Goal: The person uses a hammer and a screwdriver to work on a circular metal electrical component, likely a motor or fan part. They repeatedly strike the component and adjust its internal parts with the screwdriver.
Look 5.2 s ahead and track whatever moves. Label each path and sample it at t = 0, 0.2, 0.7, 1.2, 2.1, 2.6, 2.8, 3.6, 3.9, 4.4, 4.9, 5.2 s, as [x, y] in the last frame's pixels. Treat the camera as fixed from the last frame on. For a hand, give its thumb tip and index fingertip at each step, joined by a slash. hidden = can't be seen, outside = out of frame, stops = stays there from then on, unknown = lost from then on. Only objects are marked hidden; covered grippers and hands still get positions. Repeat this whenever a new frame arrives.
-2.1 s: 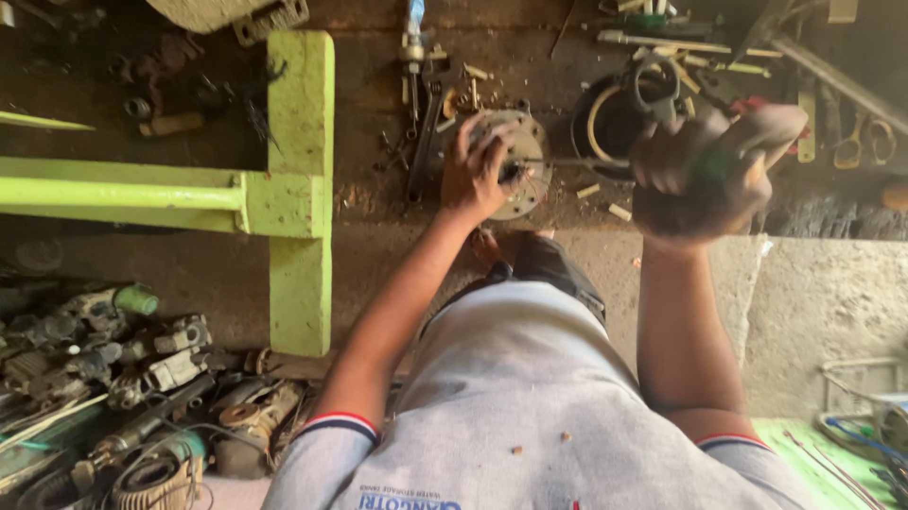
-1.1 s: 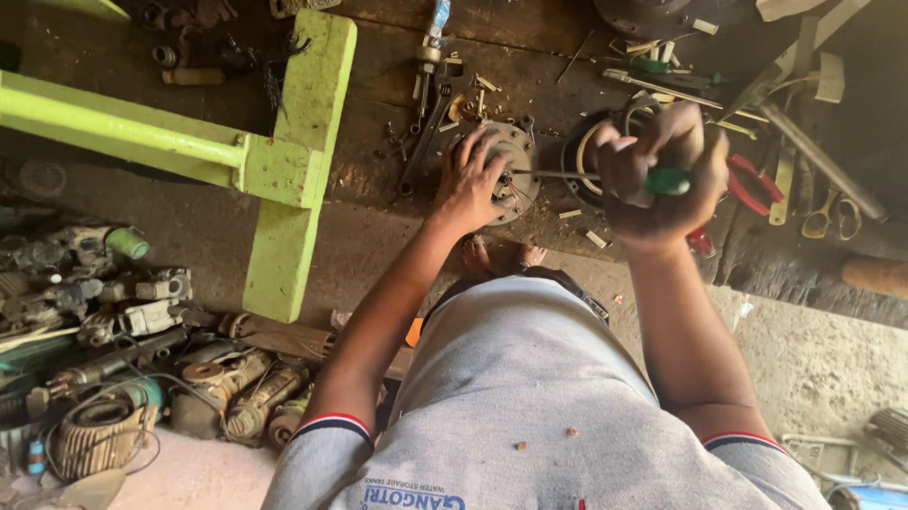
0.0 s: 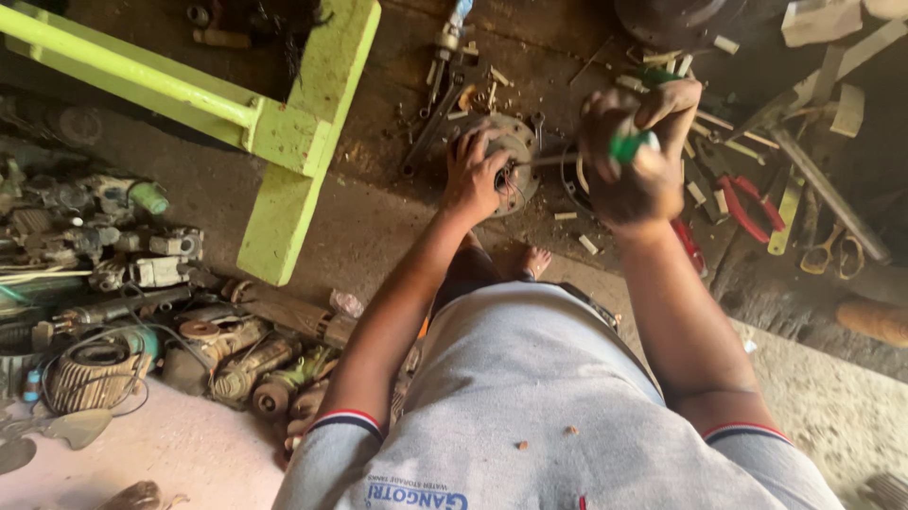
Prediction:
long green-handled screwdriver: [603, 152] [605, 172] [594, 173] [800, 105] [715, 158] [673, 184] stops
small dark metal ring cap: hidden hidden hidden hidden hidden hidden hidden [458, 208] [400, 152] [393, 151] [385, 150] [385, 150]
left hand: [512, 177]/[509, 158] [512, 176]/[510, 158] [511, 180]/[510, 162] [527, 160]/[508, 146] [510, 199]/[506, 146] [518, 190]/[505, 143] [526, 185]/[511, 137] [474, 197]/[478, 185] [411, 150]/[411, 136] [398, 147]/[401, 126] [508, 176]/[487, 144] [499, 172]/[481, 144]
right hand: [695, 125]/[630, 141] [688, 143]/[626, 144] [642, 167]/[619, 142] outside/[901, 112] [625, 181]/[629, 165] [526, 165]/[526, 154] [536, 164]/[533, 146] [473, 201]/[466, 184] [530, 182]/[532, 157] [589, 234]/[593, 218] [559, 187]/[586, 188] [542, 181]/[574, 177]

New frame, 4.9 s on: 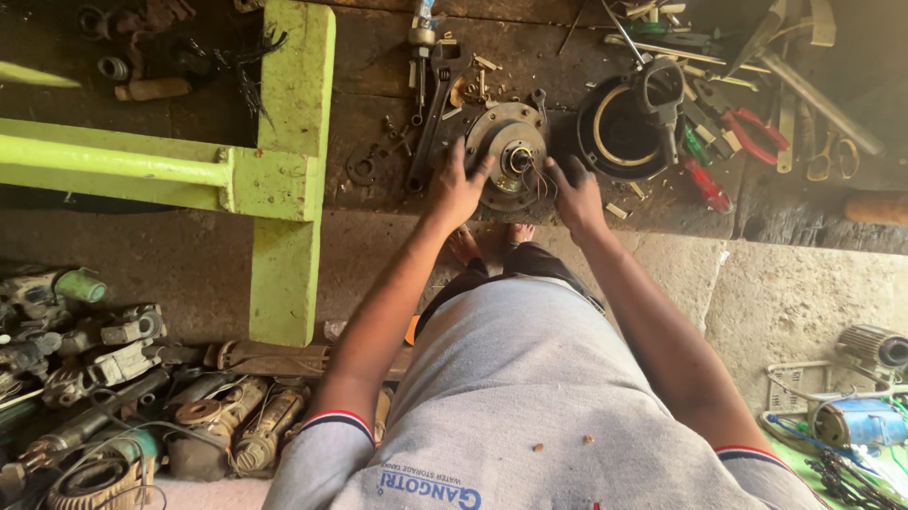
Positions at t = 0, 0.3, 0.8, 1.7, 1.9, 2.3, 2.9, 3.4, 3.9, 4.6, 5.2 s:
left hand: [492, 160]/[458, 132] [481, 159]/[451, 134] [505, 159]/[440, 136] [498, 149]/[452, 123] [500, 161]/[454, 134] [497, 176]/[451, 142] [500, 173]/[453, 137] [499, 168]/[451, 132] [497, 171]/[448, 134] [498, 175]/[450, 138] [476, 155]/[454, 130]
right hand: [547, 158]/[568, 152] [532, 157]/[556, 144] [512, 162]/[541, 142] [525, 160]/[547, 150] [527, 167]/[549, 159] [521, 178]/[545, 159] [522, 175]/[546, 163] [523, 170]/[544, 155] [522, 170]/[546, 157] [523, 174]/[548, 159] [545, 157]/[544, 149]

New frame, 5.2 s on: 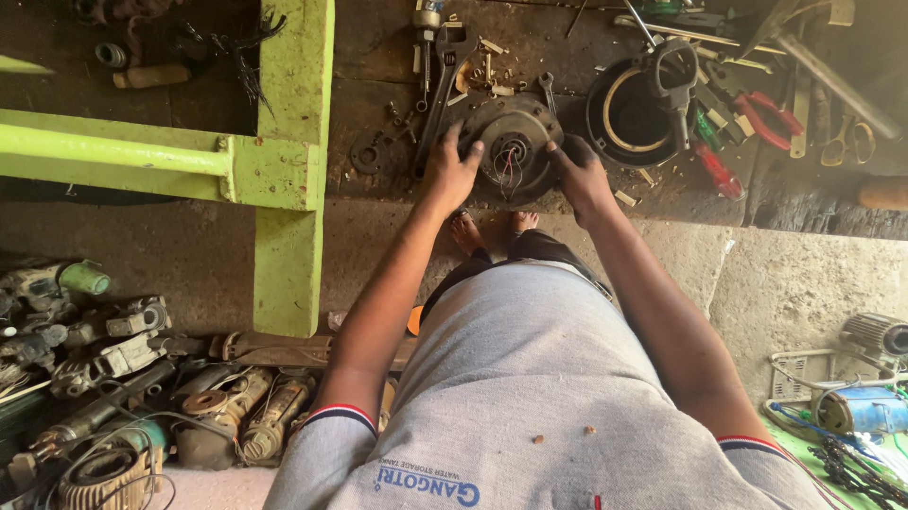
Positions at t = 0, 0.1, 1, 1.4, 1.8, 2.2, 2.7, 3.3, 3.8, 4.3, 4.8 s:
round metal fan motor with wires: [511, 150] [511, 151] [523, 156] [525, 151] [525, 164] [520, 165] [516, 158] [513, 160] [503, 152] [490, 156] [481, 153]
left hand: [481, 143]/[458, 117] [480, 147]/[456, 121] [518, 175]/[465, 126] [519, 175]/[468, 124] [508, 172]/[467, 136] [507, 173]/[461, 126] [508, 161]/[463, 120] [501, 200]/[480, 123] [511, 207]/[480, 134] [490, 164]/[469, 142] [476, 158]/[464, 138]
right hand: [551, 144]/[550, 137] [549, 146]/[551, 137] [538, 165]/[565, 140] [540, 165]/[568, 140] [543, 174]/[566, 144] [535, 174]/[556, 150] [537, 165]/[559, 135] [556, 151]/[554, 142] [549, 157]/[543, 149] [535, 159]/[528, 152] [526, 152]/[519, 145]

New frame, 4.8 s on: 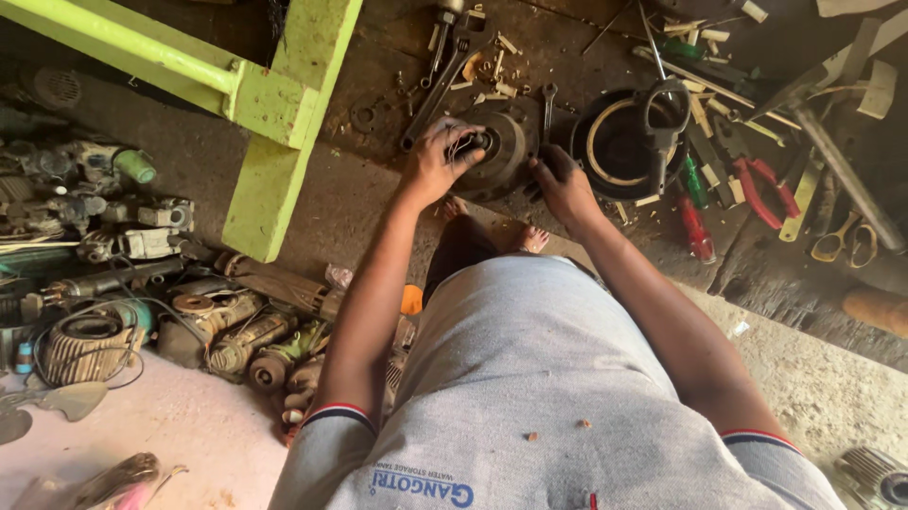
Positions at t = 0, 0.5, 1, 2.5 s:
left hand: [481, 152]/[477, 131] [483, 147]/[464, 140] [479, 156]/[474, 140] [491, 122]/[466, 132]
right hand: [533, 162]/[531, 154] [531, 167]/[532, 157] [532, 169]/[535, 155] [543, 157]/[551, 144]

